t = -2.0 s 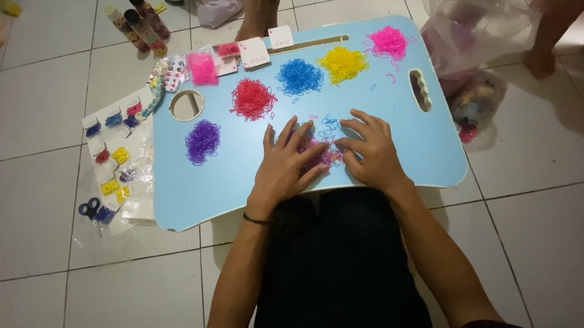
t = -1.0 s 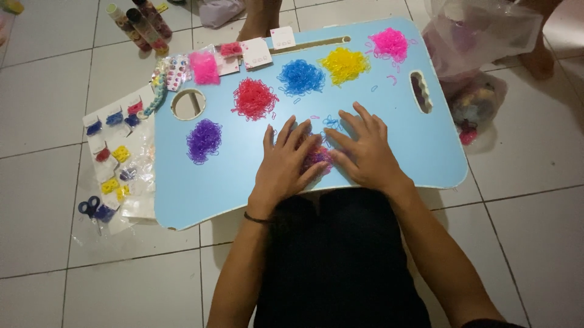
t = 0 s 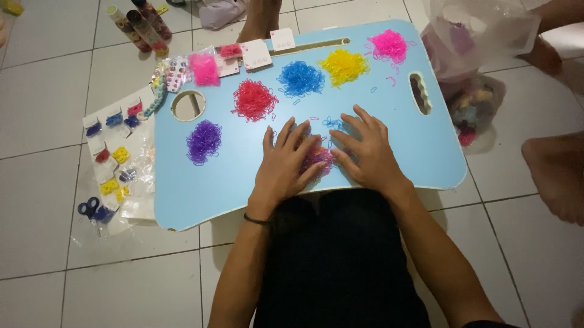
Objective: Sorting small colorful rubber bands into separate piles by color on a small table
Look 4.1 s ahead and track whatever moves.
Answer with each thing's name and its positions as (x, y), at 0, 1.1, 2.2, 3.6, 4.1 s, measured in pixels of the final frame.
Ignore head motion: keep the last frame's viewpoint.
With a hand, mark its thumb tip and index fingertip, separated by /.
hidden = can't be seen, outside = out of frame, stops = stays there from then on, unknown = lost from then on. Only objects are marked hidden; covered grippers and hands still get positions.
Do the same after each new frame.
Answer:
left hand: (326, 164)/(323, 137) (325, 162)/(319, 132) (203, 106)/(251, 102) (297, 139)/(287, 120) (322, 158)/(314, 127)
right hand: (332, 151)/(330, 135) (332, 152)/(332, 133) (334, 149)/(335, 131) (337, 146)/(341, 116) (338, 144)/(339, 121)

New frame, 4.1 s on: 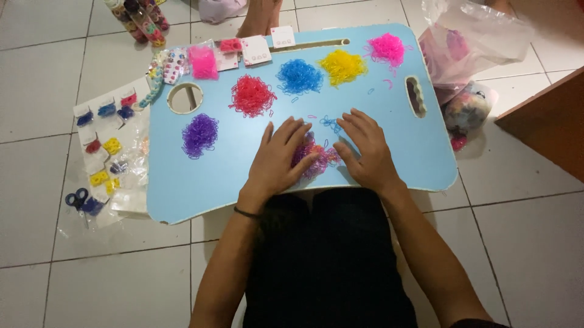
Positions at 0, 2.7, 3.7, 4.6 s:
brown wooden door: (549, 120) (548, 214) (526, 196) (526, 196)
left hand: (318, 155)/(311, 124) (322, 165)/(313, 129) (322, 170)/(320, 134) (321, 167)/(323, 139)
right hand: (334, 141)/(336, 119) (560, 170)/(575, 167) (336, 142)/(337, 111) (328, 151)/(331, 116)

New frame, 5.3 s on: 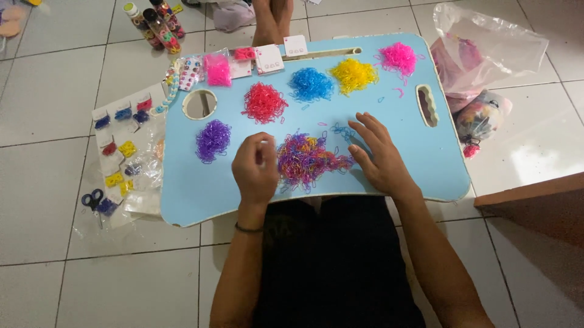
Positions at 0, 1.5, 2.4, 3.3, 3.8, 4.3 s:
small clump of blue rubber bands: (342, 130) (342, 130) hidden (375, 129) (373, 132) (371, 135)
left hand: (275, 144)/(275, 139) (336, 179)/(341, 168) (309, 157)/(308, 134) (307, 154)/(306, 135) (304, 152)/(301, 133) (303, 152)/(301, 132)
right hand: (350, 147)/(347, 125) (362, 148)/(354, 145) (339, 140)/(335, 123) (371, 112)/(372, 109) (345, 142)/(345, 125) (328, 150)/(319, 142)

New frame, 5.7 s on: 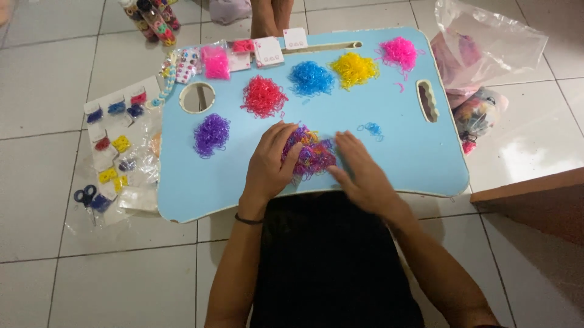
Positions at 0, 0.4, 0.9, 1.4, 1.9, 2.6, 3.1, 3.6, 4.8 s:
left hand: (301, 146)/(298, 127) (321, 166)/(322, 142) (313, 161)/(316, 145) (315, 163)/(317, 146) (315, 162)/(317, 147) (314, 162)/(316, 146) (313, 160)/(314, 142) (310, 158)/(311, 140) (315, 163)/(310, 140)
right hand: (329, 169)/(333, 138) (327, 160)/(328, 125) (322, 164)/(320, 150) (321, 167)/(321, 152) (321, 166)/(321, 151) (320, 168)/(318, 152) (322, 163)/(320, 150) (329, 157)/(324, 144) (320, 166)/(317, 142)

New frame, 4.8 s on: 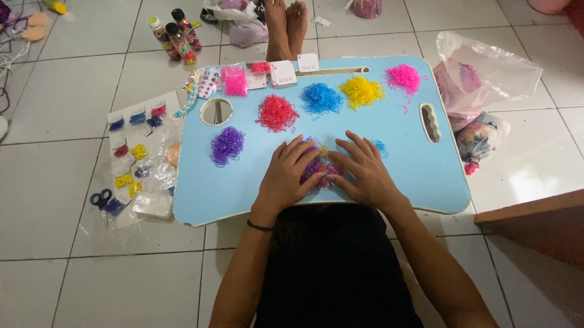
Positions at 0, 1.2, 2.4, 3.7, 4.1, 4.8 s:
right hand: (328, 178)/(326, 155) (346, 161)/(342, 155) (338, 164)/(337, 154) (341, 165)/(339, 159) (338, 166)/(338, 156) (334, 167)/(336, 152)

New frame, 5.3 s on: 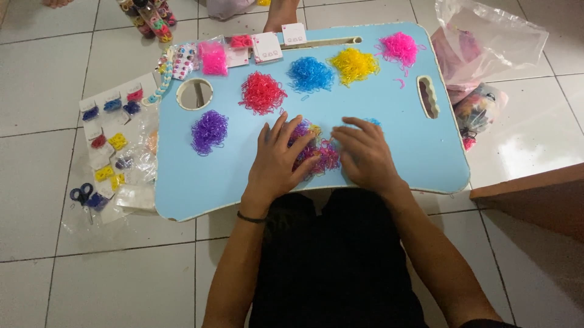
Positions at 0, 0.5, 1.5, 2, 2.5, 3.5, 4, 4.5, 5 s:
left hand: (319, 158)/(314, 135) (320, 162)/(317, 141) (321, 166)/(323, 148) (321, 165)/(320, 146) (323, 170)/(323, 151) stops
right hand: (343, 146)/(330, 138) (329, 162)/(321, 148) (335, 153)/(332, 154) (337, 153)/(333, 156) (349, 144)/(339, 140) (346, 150)/(336, 153) (341, 155)/(331, 156) (338, 157)/(328, 156) (346, 147)/(336, 145)

